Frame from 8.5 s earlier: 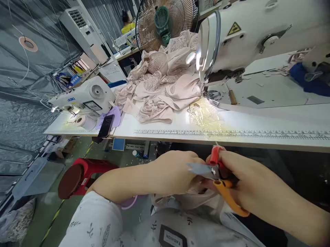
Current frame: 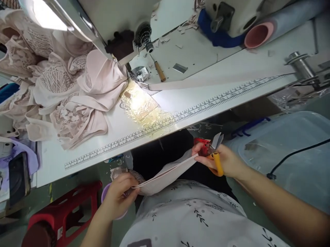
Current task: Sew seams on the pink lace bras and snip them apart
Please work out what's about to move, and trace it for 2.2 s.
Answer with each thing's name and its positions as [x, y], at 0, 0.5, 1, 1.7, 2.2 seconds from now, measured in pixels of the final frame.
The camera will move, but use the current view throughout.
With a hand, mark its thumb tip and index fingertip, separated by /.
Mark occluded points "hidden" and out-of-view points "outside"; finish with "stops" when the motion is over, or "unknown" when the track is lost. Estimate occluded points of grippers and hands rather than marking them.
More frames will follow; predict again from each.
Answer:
red and orange scissors: [213, 152] [222, 160] [206, 168] [209, 161] [206, 169]
pink lace bra: [165, 177] [163, 180] [155, 186] [187, 177] [181, 177]
left hand: [137, 187]/[139, 190] [133, 183]/[134, 187] [141, 171]/[146, 167] [192, 167]/[187, 169] [181, 163]/[178, 164]
right hand: [194, 158]/[195, 154] [200, 166]/[203, 163] [189, 171]/[192, 169] [191, 168]/[196, 162] [197, 185]/[204, 171]

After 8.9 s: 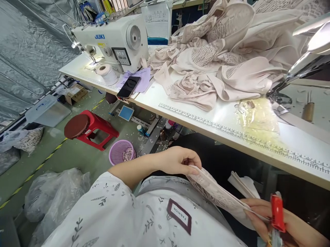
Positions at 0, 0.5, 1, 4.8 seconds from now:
red and orange scissors: hidden hidden [290, 203] [311, 186]
pink lace bra: [217, 192] [222, 187] [210, 159] hidden
pink lace bra: [193, 91] [193, 91] [193, 91] [228, 153]
left hand: [201, 176]/[197, 169] [193, 162]/[185, 156] [181, 136]/[175, 134] [212, 123]/[206, 127]

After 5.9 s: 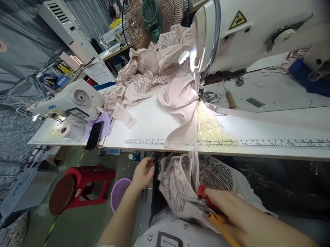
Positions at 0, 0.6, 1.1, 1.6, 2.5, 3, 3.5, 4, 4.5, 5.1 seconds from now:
red and orange scissors: [209, 210] [201, 214] [207, 175] [201, 196] [203, 166] [202, 167] [212, 184] [223, 201] [224, 199] [231, 188]
pink lace bra: [186, 187] [181, 176] [172, 195] [172, 175] [200, 191] [202, 191] [202, 187] [200, 188] [200, 189] [205, 197]
left hand: [156, 168]/[156, 163] [182, 206]/[177, 201] [152, 187]/[149, 195] [186, 198]/[189, 198] [210, 178]/[198, 178] [214, 178]/[203, 178] [203, 171]/[193, 177] [208, 174]/[195, 180] [209, 175]/[196, 180] [217, 196]/[212, 187]
right hand: [207, 213]/[216, 217] [221, 216]/[217, 215] [219, 178]/[216, 180] [215, 196]/[211, 197] [213, 176]/[219, 174] [212, 175]/[215, 172] unknown

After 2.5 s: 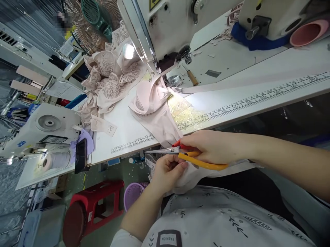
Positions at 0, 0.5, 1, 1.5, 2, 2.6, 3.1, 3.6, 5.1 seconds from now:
red and orange scissors: [183, 152] [182, 154] [197, 166] [212, 177] [213, 175] [211, 164] [218, 165] [225, 166] [244, 163]
pink lace bra: [188, 177] [189, 177] [189, 172] [188, 174] [188, 175] [195, 181] [201, 171] [200, 166] [205, 182]
left hand: [189, 163]/[184, 165] [192, 161]/[187, 163] [182, 158]/[180, 166] [188, 159]/[182, 167] [189, 160]/[183, 168] [201, 177]/[196, 169] [172, 171]/[172, 170] [192, 175]/[188, 173] [199, 172]/[193, 151]

